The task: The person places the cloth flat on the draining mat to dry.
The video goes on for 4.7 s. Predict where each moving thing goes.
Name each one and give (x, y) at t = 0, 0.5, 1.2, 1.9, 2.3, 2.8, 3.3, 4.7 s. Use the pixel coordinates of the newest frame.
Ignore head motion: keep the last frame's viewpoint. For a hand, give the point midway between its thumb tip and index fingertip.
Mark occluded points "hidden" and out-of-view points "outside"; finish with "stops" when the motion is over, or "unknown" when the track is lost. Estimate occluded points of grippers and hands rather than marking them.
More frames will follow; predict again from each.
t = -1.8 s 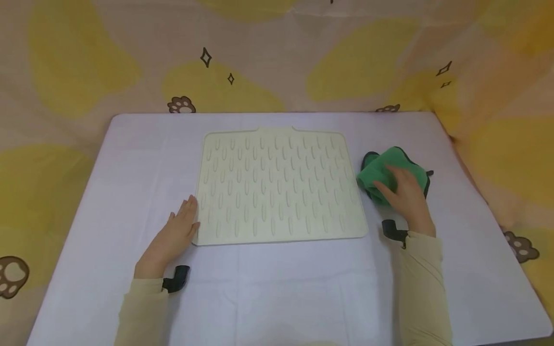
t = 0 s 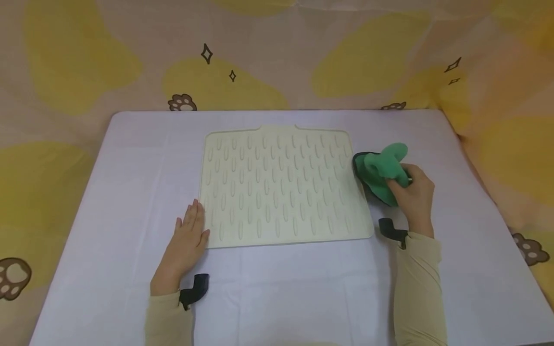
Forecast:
green cloth with black trim: (382, 174) (361, 169) (331, 163) (299, 157) (286, 168) (288, 181) stops
right hand: (393, 172) (381, 163) (348, 156) (314, 148) (297, 159) (285, 188) (286, 193) (318, 175)

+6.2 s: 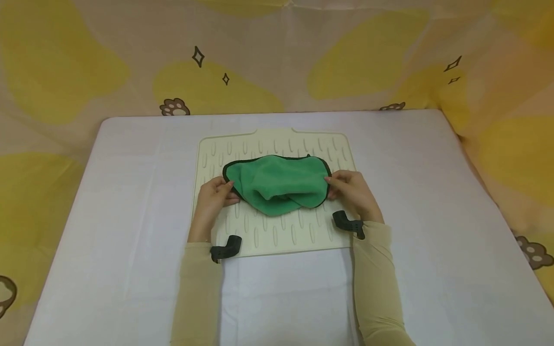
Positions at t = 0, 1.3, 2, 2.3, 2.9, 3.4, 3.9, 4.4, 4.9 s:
green cloth with black trim: (278, 184) (277, 178) (280, 186) (282, 189) (279, 177) (275, 164) (278, 169) stops
left hand: (230, 185) (217, 175) (212, 173) (220, 181) (214, 161) (213, 148) (216, 168) (238, 197) (248, 195)
right hand: (323, 182) (333, 168) (335, 177) (332, 179) (332, 163) (329, 148) (328, 164) (332, 191) (330, 195)

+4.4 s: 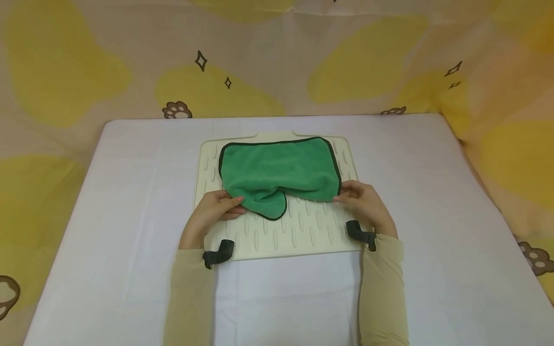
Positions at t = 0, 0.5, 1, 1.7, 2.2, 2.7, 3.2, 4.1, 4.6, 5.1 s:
left hand: (239, 199) (249, 198) (230, 192) (231, 203) (230, 204) (222, 203) (220, 206) (221, 209) (222, 209) (219, 213)
right hand: (333, 194) (330, 198) (333, 191) (337, 184) (332, 190) (337, 185) (340, 186) (333, 196) (335, 190) (336, 196)

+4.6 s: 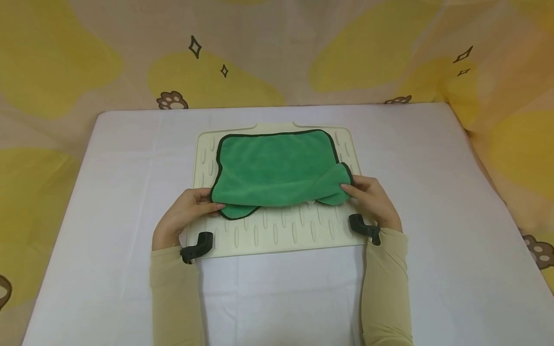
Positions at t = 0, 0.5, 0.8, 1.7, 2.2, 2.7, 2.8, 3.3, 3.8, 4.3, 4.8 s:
green cloth with black trim: (279, 173) (279, 175) (279, 177) (280, 189) (280, 188) (281, 190) (281, 190) (281, 188) (281, 186) (281, 187) (279, 190)
left hand: (220, 204) (216, 208) (217, 210) (206, 228) (206, 228) (214, 182) (215, 173) (214, 162) (211, 160) (212, 190) (212, 241)
right hand: (337, 184) (338, 190) (340, 198) (344, 218) (345, 217) (338, 175) (337, 167) (330, 150) (331, 148) (335, 176) (347, 232)

